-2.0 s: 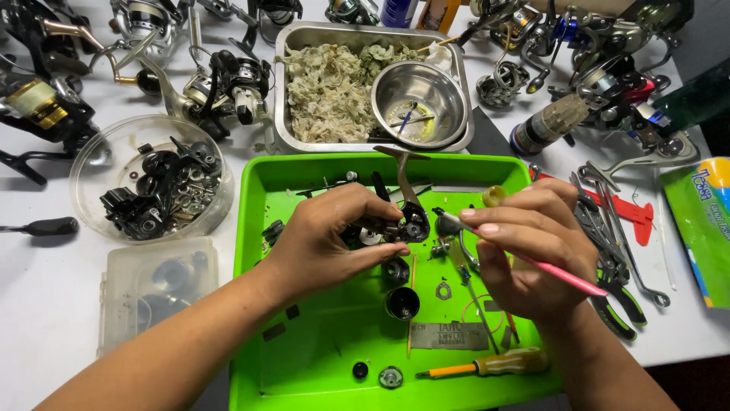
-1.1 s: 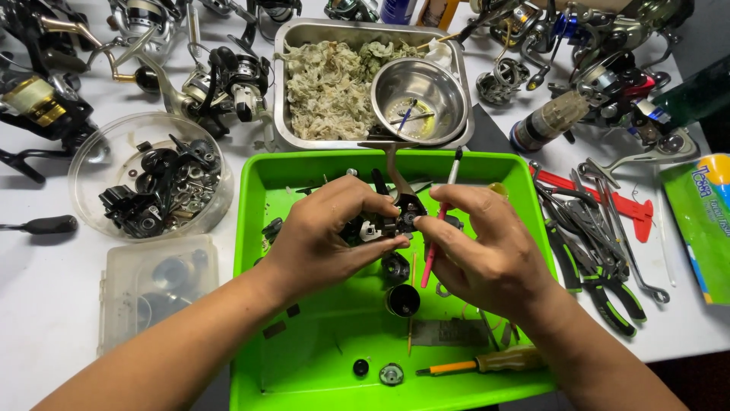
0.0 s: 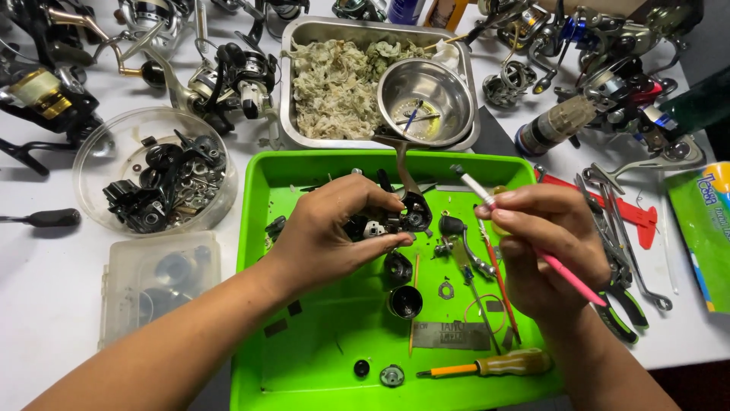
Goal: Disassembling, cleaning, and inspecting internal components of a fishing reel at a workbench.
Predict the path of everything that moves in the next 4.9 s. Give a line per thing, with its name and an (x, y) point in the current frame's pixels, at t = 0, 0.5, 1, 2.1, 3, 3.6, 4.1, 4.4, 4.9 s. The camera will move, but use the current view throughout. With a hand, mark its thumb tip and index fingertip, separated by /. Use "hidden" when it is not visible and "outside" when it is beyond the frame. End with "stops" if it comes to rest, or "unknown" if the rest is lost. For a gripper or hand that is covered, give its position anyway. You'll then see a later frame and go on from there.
pink-handled small brush: (529, 242) (485, 243) (500, 244) (464, 234) (461, 222) (464, 222) (464, 225) (473, 224) (465, 228)
right hand: (511, 242)/(500, 216) (458, 238)/(451, 225) (473, 237)/(466, 225) (447, 255)/(428, 238) (439, 236)/(424, 226) (445, 235)/(424, 225) (446, 236)/(421, 230) (452, 240)/(429, 227) (447, 239)/(419, 229)

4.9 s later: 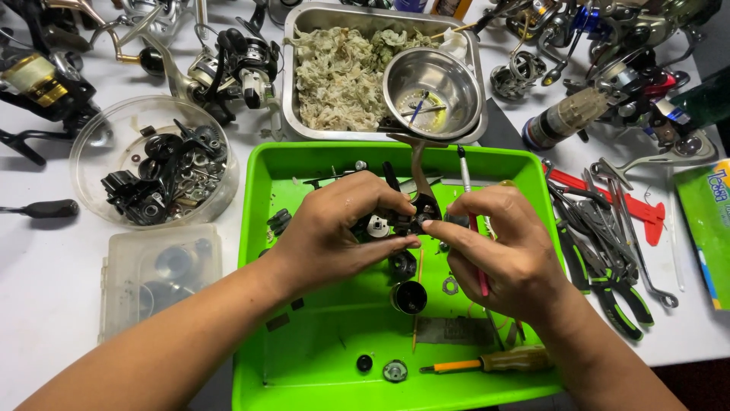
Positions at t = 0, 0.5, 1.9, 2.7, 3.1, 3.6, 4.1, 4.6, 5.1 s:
pink-handled small brush: (473, 223) (473, 222) (523, 238) (491, 243) (519, 238) (529, 248) (474, 227) (466, 225) (466, 226)
right hand: (455, 234)/(426, 224) (455, 229)/(426, 218) (495, 241)/(491, 239) (460, 237)/(465, 231) (484, 230)/(491, 221) (490, 241)/(502, 230) (460, 229)/(434, 216) (455, 225)/(429, 212) (451, 228)/(427, 214)

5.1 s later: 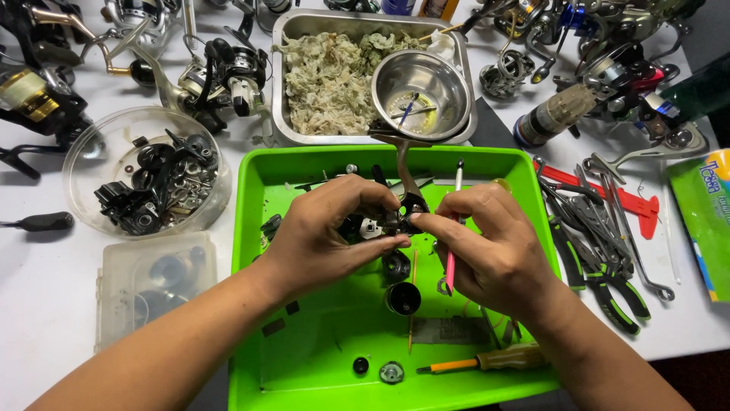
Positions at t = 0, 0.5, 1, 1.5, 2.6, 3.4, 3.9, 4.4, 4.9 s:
black fishing reel body with metal foot: (411, 210) (412, 212) (411, 211) (411, 210) (413, 211) (400, 197) (400, 197) (401, 194) (404, 203)
pink-handled small brush: (455, 226) (454, 226) (458, 225) (457, 224) (464, 222) (524, 260) (507, 261) (504, 272) (504, 272)
left hand: (409, 243)/(395, 208) (409, 244)/(397, 212) (407, 244)/(396, 210) (408, 243)/(392, 209) (409, 243)/(393, 211) (393, 230)/(381, 191) (396, 229)/(383, 190) (394, 222)/(381, 186) (395, 236)/(387, 194)
right hand: (440, 228)/(416, 215) (441, 228)/(420, 221) (442, 230)/(423, 223) (441, 227)/(417, 220) (446, 227)/(425, 220) (512, 277)/(508, 263) (506, 279)/(494, 263) (481, 243)/(488, 203) (398, 234)/(387, 177)

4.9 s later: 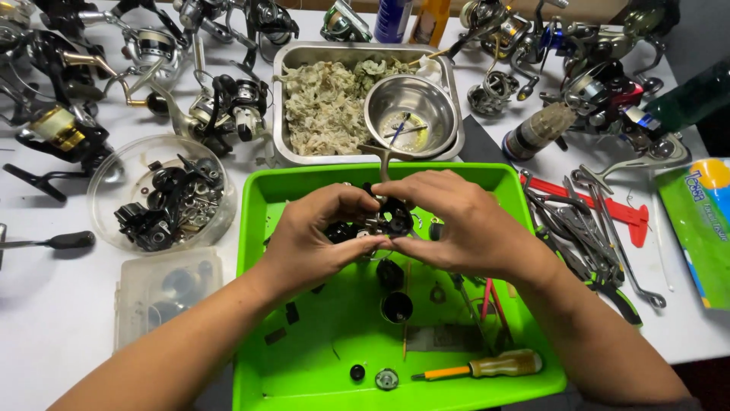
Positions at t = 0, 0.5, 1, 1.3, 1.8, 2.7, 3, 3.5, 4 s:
black fishing reel body with metal foot: (392, 216) (405, 210) (406, 217) (408, 221) stops
left hand: (386, 246)/(377, 208) (372, 221)/(373, 200) (371, 223)/(367, 216) (374, 227)/(373, 226) (375, 226)/(378, 219) (374, 230)/(374, 228) stops
right hand: (388, 245)/(376, 192) (402, 229)/(395, 199) (405, 235)/(396, 202) (409, 237)/(393, 207) (408, 238)/(395, 206) (406, 241)/(394, 210) (404, 239)/(390, 207) stops

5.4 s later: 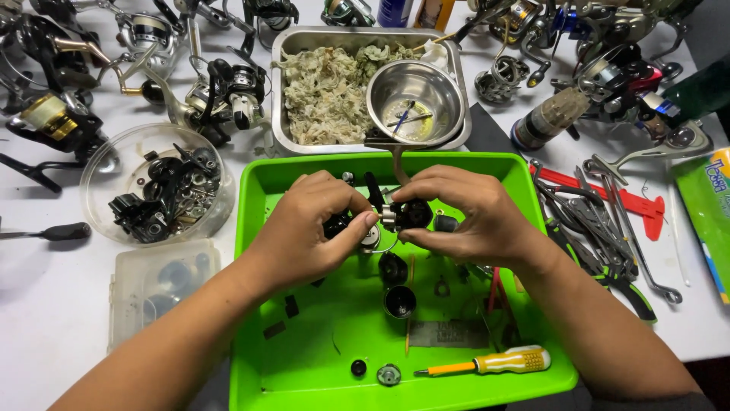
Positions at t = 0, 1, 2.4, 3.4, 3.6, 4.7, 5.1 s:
black fishing reel body with metal foot: (409, 213) (416, 197) (448, 142) (456, 139) stops
left hand: (373, 214)/(368, 220) (370, 200)/(373, 187) (328, 91)/(314, 71) (305, 80)/(303, 94) (302, 90)/(302, 99) (297, 82)/(307, 97) (302, 86)/(310, 97)
right hand: (399, 231)/(395, 196) (410, 219)/(406, 178) (443, 172)/(453, 127) (449, 167)/(463, 124) stops

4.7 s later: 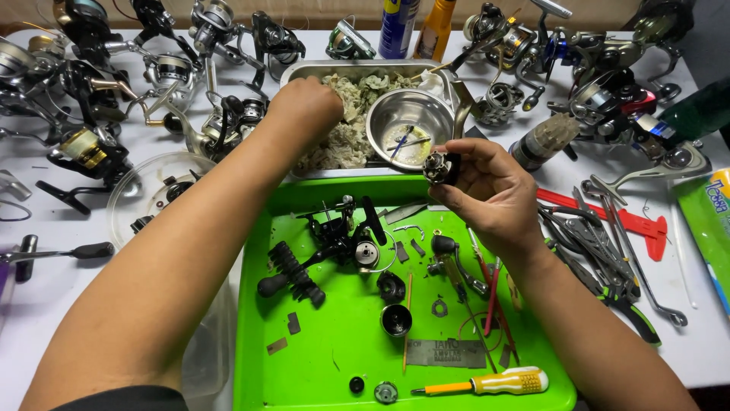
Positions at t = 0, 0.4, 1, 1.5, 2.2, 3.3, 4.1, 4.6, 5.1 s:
left hand: (302, 109)/(312, 122) (307, 112)/(314, 122) (307, 98)/(307, 110) (314, 118)/(313, 113) (312, 113)/(313, 119) (307, 121)/(315, 126) (312, 115)/(310, 130) (320, 100)/(331, 90) (311, 77)/(308, 124)

